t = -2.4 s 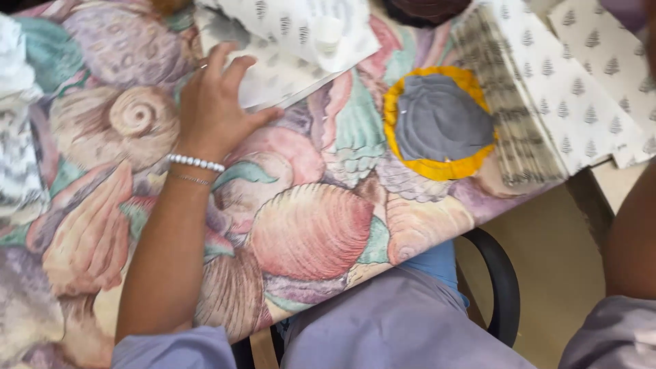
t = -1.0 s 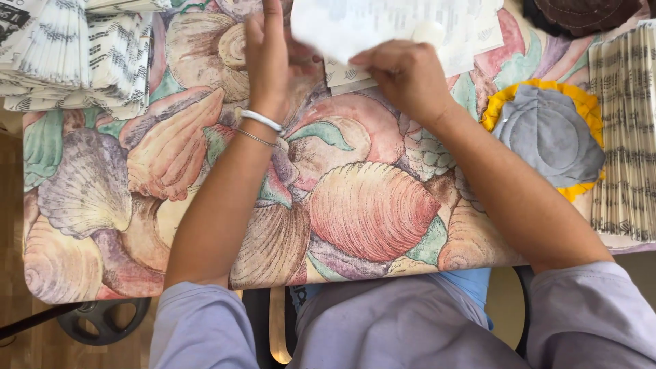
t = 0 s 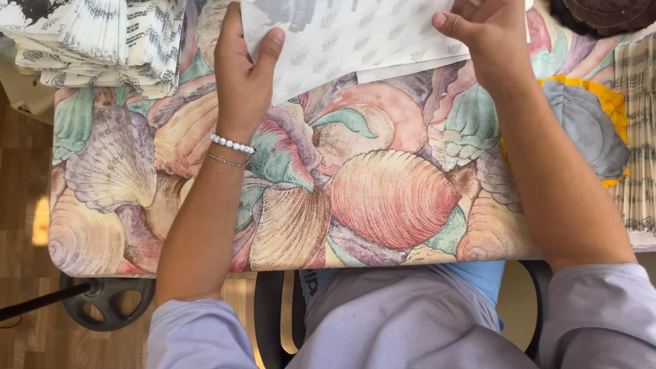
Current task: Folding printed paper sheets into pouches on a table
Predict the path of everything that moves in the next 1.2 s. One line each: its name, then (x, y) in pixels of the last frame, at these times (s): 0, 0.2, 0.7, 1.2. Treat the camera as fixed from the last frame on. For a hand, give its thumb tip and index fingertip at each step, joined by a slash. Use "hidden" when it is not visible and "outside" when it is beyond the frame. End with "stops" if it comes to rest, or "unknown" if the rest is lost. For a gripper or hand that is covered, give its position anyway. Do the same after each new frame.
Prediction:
white leaf-printed paper sheet: (354, 36) (348, 41) (382, 36) (384, 48)
left hand: (280, 26)/(267, 1) (283, 34)/(272, 15) (305, 50)/(295, 28) (301, 53)/(295, 36)

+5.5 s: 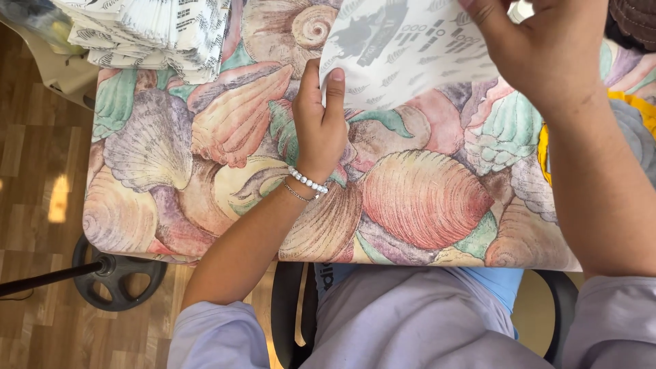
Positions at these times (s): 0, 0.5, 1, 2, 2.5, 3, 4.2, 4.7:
white leaf-printed paper sheet: (410, 51) (413, 52) (410, 50) (422, 59) (405, 55) (407, 125) (423, 192) (414, 197)
left hand: (338, 71)/(343, 60) (336, 71)/(340, 58) (321, 67)/(323, 49) (332, 67)/(338, 60) (333, 68)/(340, 65) (337, 146)/(343, 120) (342, 140)/(349, 134) (342, 140)/(346, 137)

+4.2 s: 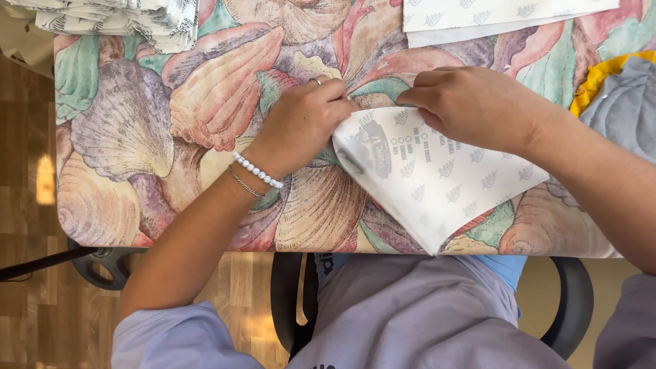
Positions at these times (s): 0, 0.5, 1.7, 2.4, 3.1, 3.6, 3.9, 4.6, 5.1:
white leaf-printed paper sheet: (436, 174) (426, 181) (438, 180) (448, 163) (441, 175) (449, 173) (445, 175) (449, 170) (436, 169)
left hand: (343, 115)/(351, 108) (344, 116)/(349, 112) (357, 145)/(381, 112) (366, 137)/(378, 120) (379, 143)/(411, 108) (376, 145)/(420, 109) (387, 148)/(415, 111) (388, 141)/(408, 110) (371, 140)/(385, 110)
right hand: (418, 113)/(398, 101) (433, 114)/(386, 113) (421, 114)/(383, 113) (523, 101)/(469, 105) (514, 123)/(461, 109) (516, 114)/(441, 109) (510, 118)/(452, 109) (566, 82)/(532, 64) (525, 134)/(497, 107)

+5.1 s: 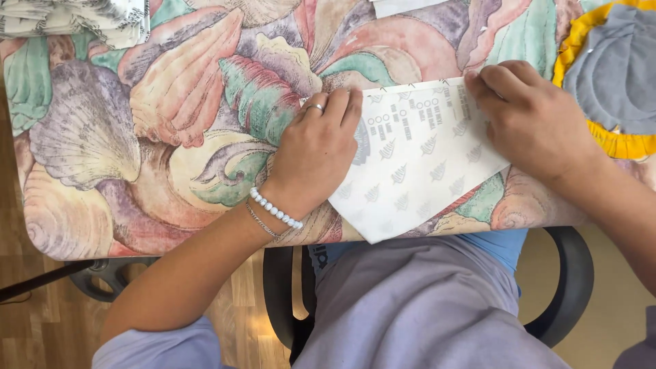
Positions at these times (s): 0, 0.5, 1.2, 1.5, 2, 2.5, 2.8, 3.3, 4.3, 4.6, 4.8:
white leaf-printed paper sheet: (415, 149) (411, 150) (415, 157) (425, 147) (463, 92) (444, 26) (447, 21) (462, 31) (467, 108) (455, 94) (444, 91)
left hand: (344, 124)/(355, 91) (354, 126)/(375, 86) (351, 123)/(366, 89) (354, 115)/(363, 96) (414, 92)/(395, 81) (356, 61)/(352, 44) (358, 63)/(354, 52) (356, 135)/(350, 104) (284, 158)/(290, 41) (362, 64)/outside (344, 42)/(346, 40)
right hand: (504, 104)/(473, 78) (455, 99)/(426, 84) (410, 108)/(394, 89) (512, 90)/(496, 73) (568, 32)/outside (461, 44)/(476, 3) (453, 39)/(482, 24) (489, 93)/(507, 54) (500, 102)/(453, 62) (471, 70)/(458, 52) (455, 57)/(428, 30)

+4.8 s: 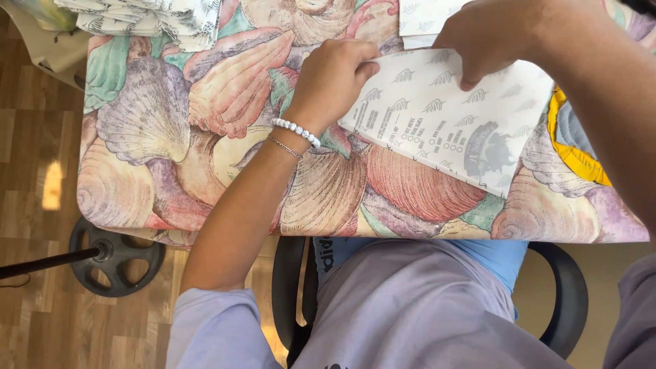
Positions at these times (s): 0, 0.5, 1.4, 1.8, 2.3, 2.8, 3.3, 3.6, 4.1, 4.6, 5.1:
white leaf-printed paper sheet: (456, 115) (443, 137) (453, 140) (452, 140) (446, 139) stops
left hand: (377, 66)/(379, 65) (354, 119)/(352, 118) (357, 181)/(360, 173) (355, 183)/(357, 176) (361, 182)/(358, 179) (367, 191)/(370, 180) (365, 189)/(374, 173) (372, 186)/(376, 176) (378, 188)/(381, 179) (371, 189)/(381, 180) (378, 187)/(381, 176)
right hand: (467, 88)/(446, 65) (448, 74)/(433, 29) (389, 214)/(388, 183) (390, 190)/(383, 179) (397, 185)/(389, 177) (419, 183)/(410, 174) (452, 181)/(439, 171) (468, 179)/(451, 171) (419, 176)/(421, 175) (463, 177)/(449, 170) (429, 176)/(425, 172)

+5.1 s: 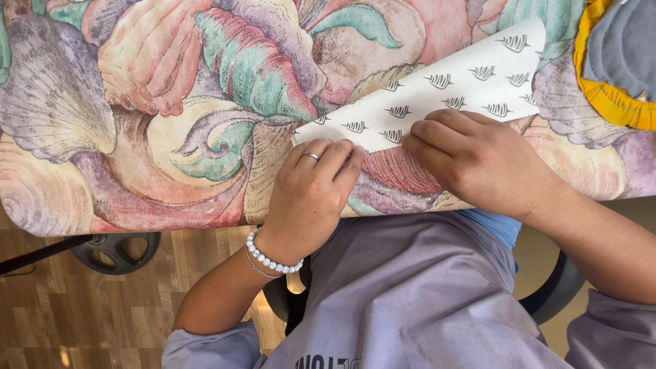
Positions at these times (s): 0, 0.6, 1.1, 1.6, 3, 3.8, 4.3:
white leaf-printed paper sheet: (436, 97) (435, 94) (438, 95) (440, 93) (438, 96) (414, 97) (410, 100)
left hand: (355, 165)/(358, 150) (356, 159)/(365, 137) (356, 155)/(358, 153) (353, 155)/(354, 153) (347, 154)/(393, 142) (347, 154)/(376, 142) (353, 156)/(380, 141)
right hand: (417, 144)/(412, 140) (459, 141)/(441, 132) (427, 142)/(424, 137) (393, 139)/(391, 124) (501, 128)/(485, 120) (410, 111)/(404, 73) (406, 90)/(391, 49)

